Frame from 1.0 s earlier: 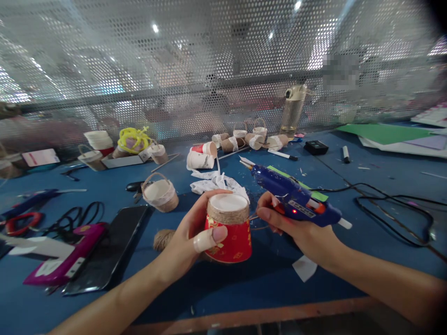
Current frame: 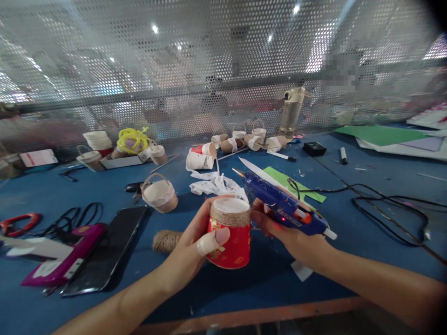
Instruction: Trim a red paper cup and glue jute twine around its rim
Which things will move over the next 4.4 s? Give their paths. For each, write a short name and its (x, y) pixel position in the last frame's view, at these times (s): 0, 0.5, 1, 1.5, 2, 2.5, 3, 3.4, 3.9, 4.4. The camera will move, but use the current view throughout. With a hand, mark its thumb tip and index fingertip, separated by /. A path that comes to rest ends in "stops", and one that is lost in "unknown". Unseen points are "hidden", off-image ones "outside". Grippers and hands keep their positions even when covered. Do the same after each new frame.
red paper cup with twine rim: (230, 233) (227, 224) (232, 226) (221, 212) (212, 210) (211, 206) (209, 208) (208, 214) (212, 217) (223, 217)
blue hot glue gun: (284, 204) (288, 205) (288, 206) (296, 215) (300, 231) (297, 238) (297, 237) (294, 238) (293, 220) (293, 212)
jute twine strand: (252, 221) (250, 220) (254, 221) (253, 218) (241, 222) (238, 224) (238, 224) (235, 224) (249, 220) (249, 220)
left hand: (226, 227)/(234, 202) (229, 224)/(227, 192) (229, 228)/(233, 196) (213, 206)/(225, 189) (213, 216)/(207, 175) (220, 220)/(206, 176) (217, 221)/(203, 177) (211, 225)/(207, 181) (210, 223)/(212, 183) (231, 230)/(220, 188)
right hand: (247, 220)/(260, 214) (249, 216)/(261, 214) (252, 219)/(263, 216) (260, 216)/(275, 221) (270, 231)/(289, 235) (271, 236)/(291, 234) (270, 236)/(291, 234) (271, 237)/(291, 235) (268, 221)/(280, 227) (253, 229)/(258, 210)

